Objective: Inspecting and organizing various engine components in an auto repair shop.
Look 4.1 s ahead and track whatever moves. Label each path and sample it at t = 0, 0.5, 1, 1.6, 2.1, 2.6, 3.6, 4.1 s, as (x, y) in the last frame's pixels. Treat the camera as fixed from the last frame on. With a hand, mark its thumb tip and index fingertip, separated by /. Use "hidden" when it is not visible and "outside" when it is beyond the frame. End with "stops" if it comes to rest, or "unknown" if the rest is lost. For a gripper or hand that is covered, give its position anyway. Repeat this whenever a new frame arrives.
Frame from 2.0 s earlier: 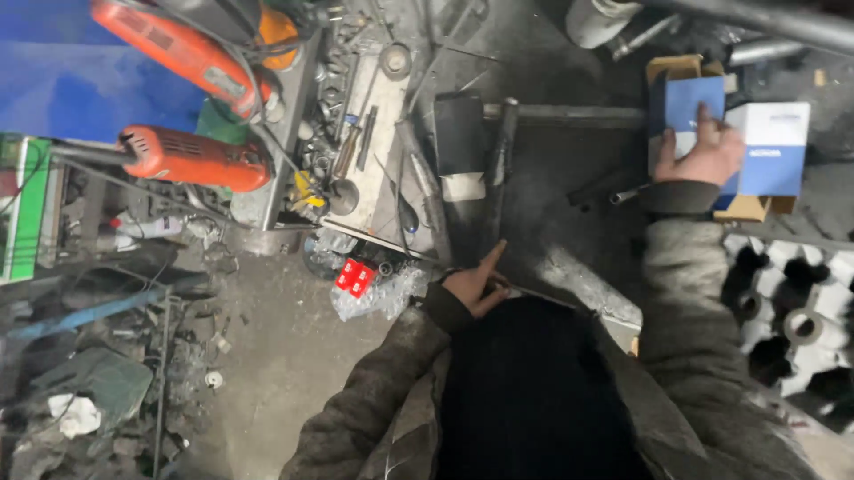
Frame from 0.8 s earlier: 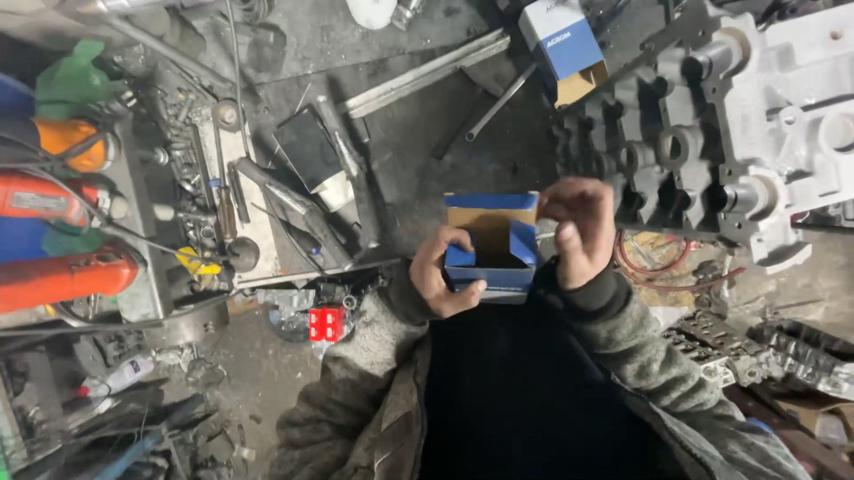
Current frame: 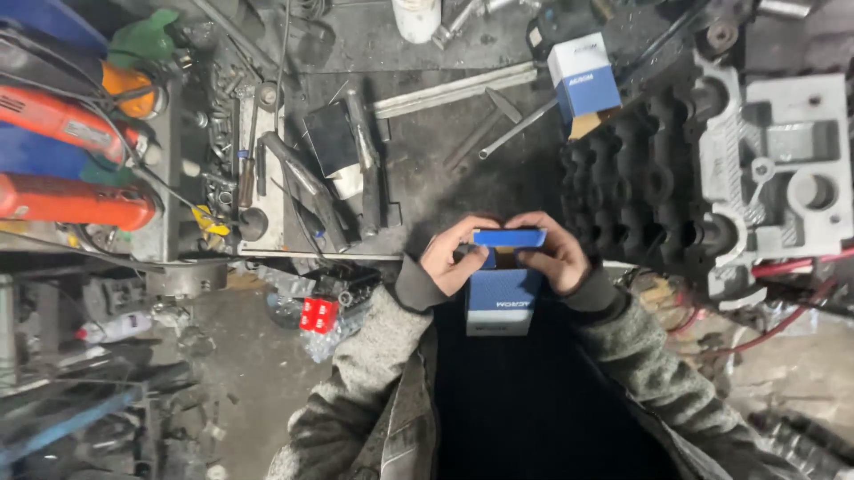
blue and white cardboard box: (503, 283) (555, 345) (746, 423) outside hidden hidden hidden hidden
blue and white cardboard box: (584, 83) (584, 83) (584, 83) (584, 83) (584, 83) (584, 83) (611, 78) outside
left hand: (480, 253)/(494, 225) (560, 309)/(573, 294) (760, 387)/(773, 376) outside (815, 315)/(819, 282) (622, 317)/(612, 293) (564, 229)/(560, 220) outside
right hand: (523, 257)/(513, 226) (585, 327)/(574, 310) (774, 412)/(772, 387) outside outside (752, 18)/(729, 9) (639, 112)/(608, 82) outside

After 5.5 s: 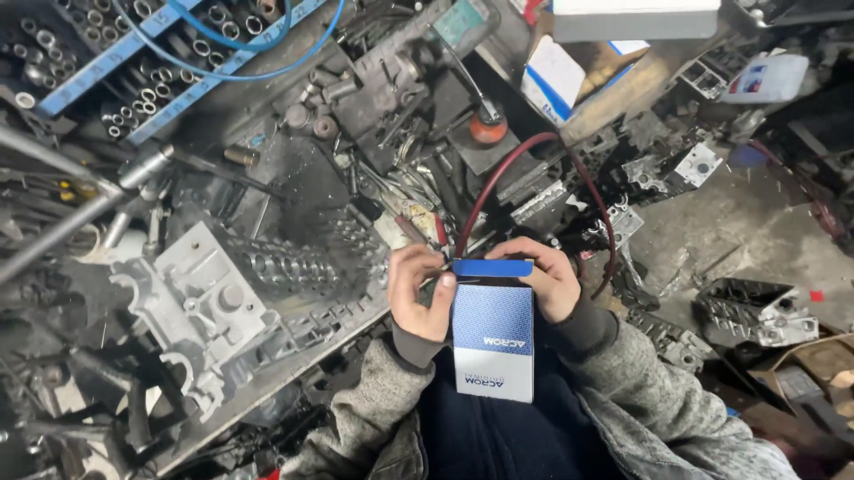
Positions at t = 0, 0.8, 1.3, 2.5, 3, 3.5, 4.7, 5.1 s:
blue and white cardboard box: (494, 331) (497, 261) hidden hidden hidden hidden hidden hidden
aluminium cylinder head: (233, 304) (233, 304) (233, 304) (233, 304) (233, 304) (233, 304) (214, 289) (244, 271)
left hand: (457, 276)/(453, 261) (389, 281)/(398, 251) (424, 273)/(428, 254) unknown
right hand: (514, 270)/(494, 256) (527, 207)/(529, 205) outside unknown

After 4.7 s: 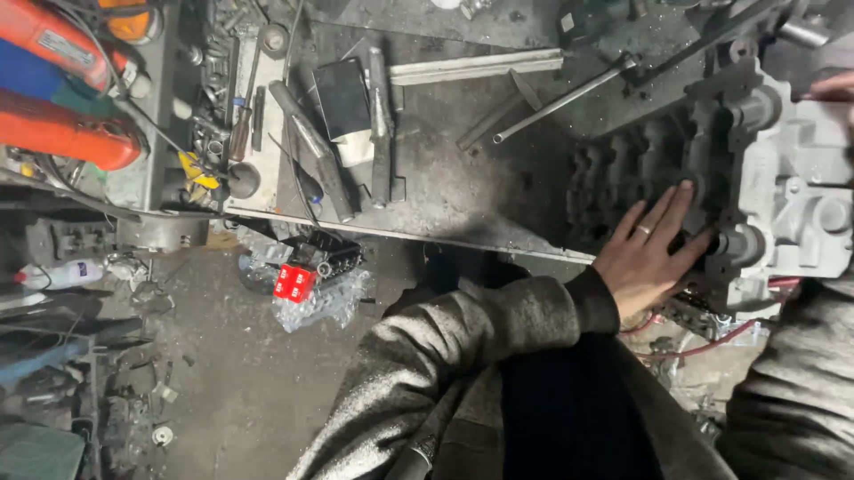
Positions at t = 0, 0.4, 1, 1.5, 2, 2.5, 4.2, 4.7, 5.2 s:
aluminium cylinder head: (727, 193) (704, 182) (681, 228) (682, 225) (679, 224) (666, 234) stops
small dark hammer: (500, 111) (509, 106) (518, 101) (514, 101) (490, 112) (331, 222) hidden hidden (241, 316)
long silver wrench: (564, 99) (564, 99) (568, 104) (575, 96) (531, 100) (280, 62) hidden hidden hidden
left hand: (683, 277)/(706, 231) (578, 211)/(629, 144) (508, 150)/(492, 118) (510, 150)/(493, 130) (496, 158)/(481, 157) (365, 263)/(360, 254) unknown

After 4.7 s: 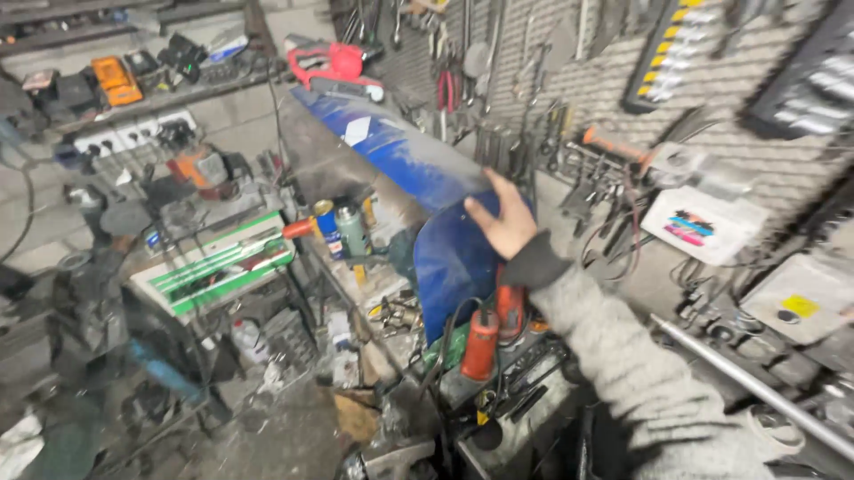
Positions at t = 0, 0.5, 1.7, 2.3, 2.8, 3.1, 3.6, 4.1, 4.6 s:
right hand: (469, 204)/(488, 170) outside outside outside outside outside outside outside outside

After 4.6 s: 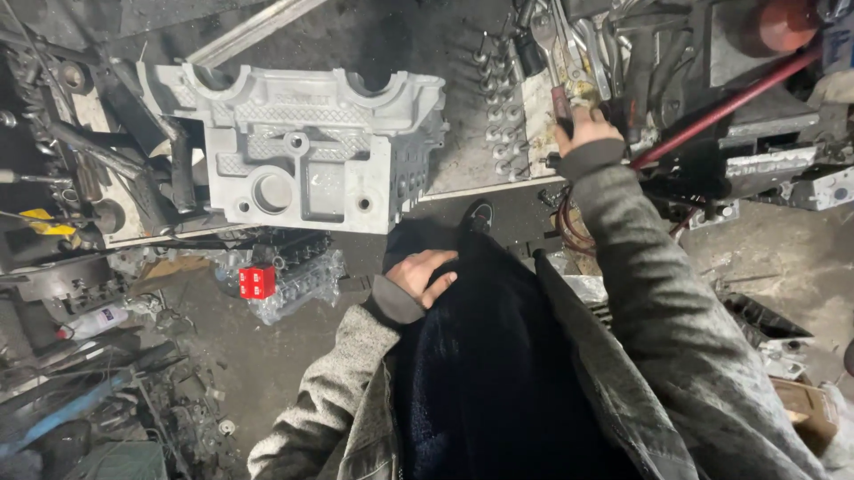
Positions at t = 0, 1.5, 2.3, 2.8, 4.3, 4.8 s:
wooden-handled tool: (562, 104) (437, 261) (447, 275) (452, 260) (448, 239) (444, 248)
black deep socket: (527, 53) (529, 52) (575, 100) (476, 228) (482, 218) (475, 231)
silver deep socket: hidden hidden (596, 82) (512, 220) outside hidden
left hand: (453, 276)/(453, 254) (447, 273)/(441, 248) (474, 271)/(462, 270) (483, 263)/(458, 202) (472, 233)/(467, 214) (464, 245)/(458, 225)
right hand: (551, 129)/(580, 116) (525, 82)/(541, 34) (587, 106)/(572, 65) (502, 241)/(493, 186) outside unknown

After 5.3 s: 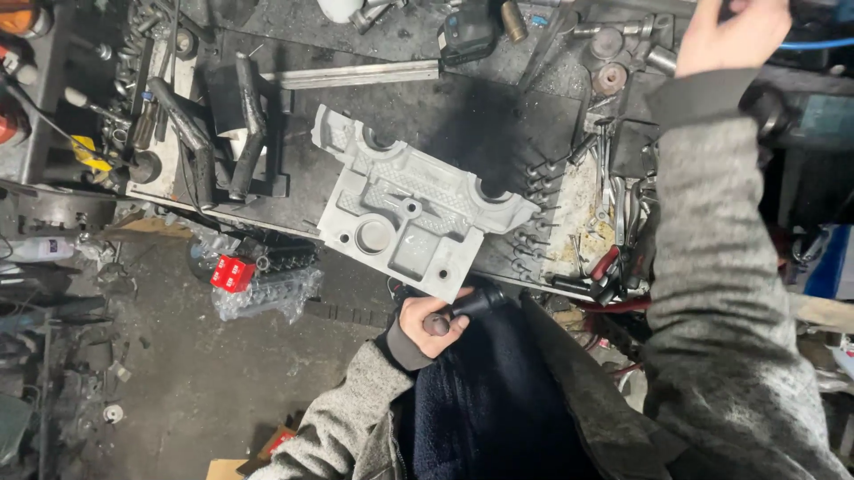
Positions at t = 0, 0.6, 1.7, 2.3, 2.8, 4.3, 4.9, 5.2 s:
wooden-handled tool: (436, 324) (468, 333) (502, 323) (489, 318) (490, 316) (499, 324) (494, 337) (479, 330)
black deep socket: (475, 303) (525, 305) (751, 82) outside hidden hidden hidden hidden
thin metal rod: (580, 252) (580, 252) (580, 252) (580, 252) (580, 252) (580, 252) (575, 250) (603, 244)
left hand: (463, 316)/(467, 287) (495, 348)/(509, 309) (532, 326)/(534, 314) (518, 324)/(520, 310) (517, 322)/(520, 307) (526, 330)/(528, 313) (514, 349)/(520, 332) (501, 347)/(505, 330)

